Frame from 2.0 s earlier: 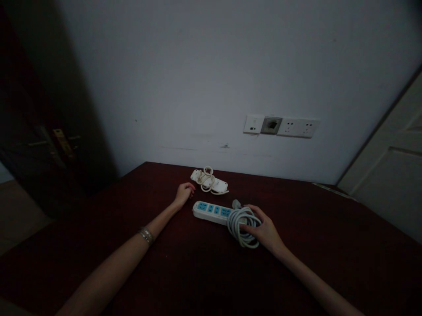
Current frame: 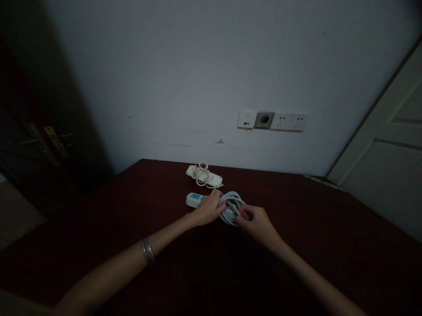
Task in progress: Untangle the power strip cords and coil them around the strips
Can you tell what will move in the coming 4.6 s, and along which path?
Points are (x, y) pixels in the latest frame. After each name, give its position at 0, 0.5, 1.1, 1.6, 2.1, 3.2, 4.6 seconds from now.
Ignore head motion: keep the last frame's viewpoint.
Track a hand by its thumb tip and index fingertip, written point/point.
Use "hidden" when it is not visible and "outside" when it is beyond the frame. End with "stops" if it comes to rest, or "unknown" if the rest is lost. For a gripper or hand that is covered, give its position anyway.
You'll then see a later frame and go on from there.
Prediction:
white power strip with blue sockets and grey cord: (212, 205) (212, 205) (210, 204) (210, 204) (210, 204) (213, 204) (203, 201)
left hand: (226, 202)/(224, 201) (225, 199)/(224, 200) (223, 200)/(222, 201) (228, 207)/(223, 199) (219, 196)/(220, 195) (216, 212)/(218, 195) (197, 206)/(208, 197)
right hand: (238, 218)/(242, 222) (244, 216)/(252, 222) (258, 211)/(260, 215) (262, 208)/(262, 208) (265, 213)/(258, 212) (267, 196)/(265, 199) (325, 198)/(325, 200)

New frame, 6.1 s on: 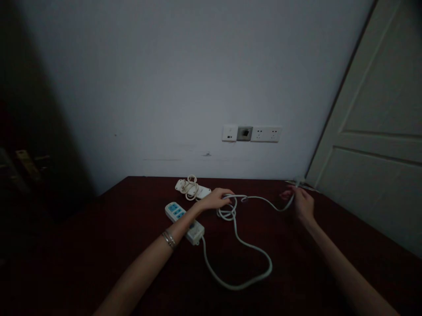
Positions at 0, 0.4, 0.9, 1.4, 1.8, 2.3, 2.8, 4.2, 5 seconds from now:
left hand: (229, 201)/(236, 200) (224, 186)/(228, 186) (224, 188)/(229, 188) (206, 179)/(210, 175) (204, 189)/(211, 188) (207, 172)/(210, 169) (220, 184)/(224, 183) (233, 193)/(236, 196) (216, 186)/(220, 185)
right hand: (291, 185)/(289, 187) (264, 155)/(264, 153) (235, 168)/(236, 170) (272, 154)/(273, 156) (264, 158)/(266, 160) (241, 174)/(240, 175) (250, 160)/(249, 158) (221, 173)/(223, 174) (258, 159)/(254, 155)

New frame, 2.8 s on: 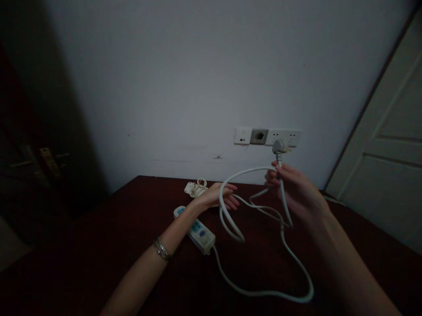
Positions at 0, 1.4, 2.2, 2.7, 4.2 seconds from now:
left hand: (235, 191)/(239, 190) (252, 204)/(253, 206) (231, 192)/(235, 192) (243, 196)/(248, 198) (239, 202)/(237, 191)
right hand: (275, 168)/(273, 166) (238, 180)/(240, 181) (282, 167)/(276, 161) (250, 177)/(254, 172) (255, 186)/(262, 194)

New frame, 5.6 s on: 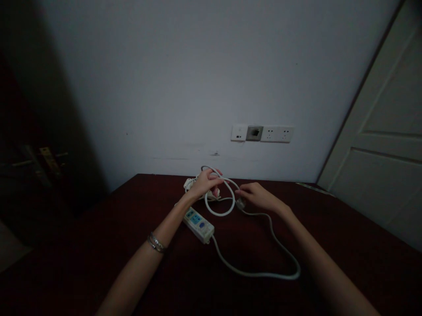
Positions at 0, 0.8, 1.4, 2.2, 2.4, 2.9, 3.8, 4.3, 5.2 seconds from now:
left hand: (225, 180)/(220, 176) (227, 175)/(223, 177) (226, 175)/(224, 177) (227, 177)/(224, 180) (226, 177)/(224, 179) (226, 178)/(224, 180) (221, 178)/(221, 180) (224, 180)/(224, 181) (228, 180)/(224, 197)
right hand: (236, 191)/(241, 200) (239, 181)/(242, 192) (236, 183)/(236, 191) (234, 187)/(231, 181) (234, 187)/(232, 181) (234, 187)/(229, 181) (228, 201)/(221, 186) (227, 202)/(220, 194) (239, 179)/(235, 186)

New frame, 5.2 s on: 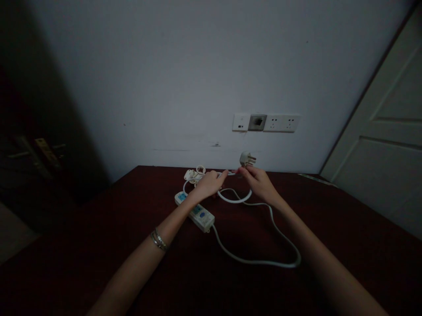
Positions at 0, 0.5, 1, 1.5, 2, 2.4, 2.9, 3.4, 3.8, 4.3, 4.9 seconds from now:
left hand: (228, 171)/(224, 188) (224, 167)/(221, 167) (247, 185)/(247, 172) (252, 204)/(241, 176) (245, 202)/(240, 178) (259, 215)/(249, 186) (239, 184)/(240, 193) (267, 208)/(261, 189) (258, 206)/(257, 204) (260, 224)/(256, 222) (268, 241)/(261, 233)
right hand: (239, 169)/(236, 176) (241, 167)/(239, 178) (248, 161)/(243, 172) (244, 162)/(238, 173) (247, 159)/(243, 170) (263, 152)/(257, 161) (266, 157)/(262, 162) (278, 157)/(277, 162) (276, 164)/(274, 164) stops

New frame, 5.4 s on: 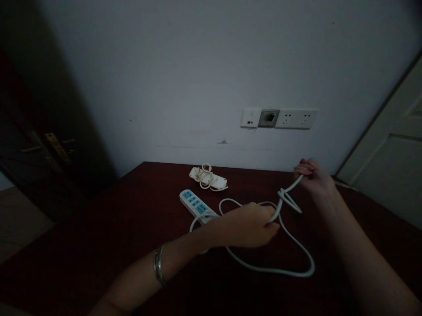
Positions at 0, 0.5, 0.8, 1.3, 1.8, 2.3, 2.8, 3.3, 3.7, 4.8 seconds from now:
left hand: (279, 227)/(272, 228) (256, 181)/(259, 191) (246, 174)/(251, 184) (272, 203)/(273, 209) (252, 224)/(248, 228) (226, 165)/(231, 170) (253, 212)/(261, 186) (253, 192)/(256, 194) (232, 171)/(234, 185) (237, 182)/(234, 181)
right hand: (306, 163)/(308, 160) (273, 152)/(272, 161) (257, 157)/(255, 171) (286, 148)/(278, 165) (356, 133)/(338, 147) (306, 142)/(297, 161) (258, 162)/(258, 174) (261, 158)/(261, 172) (268, 154)/(262, 163) (244, 194)/(245, 191)

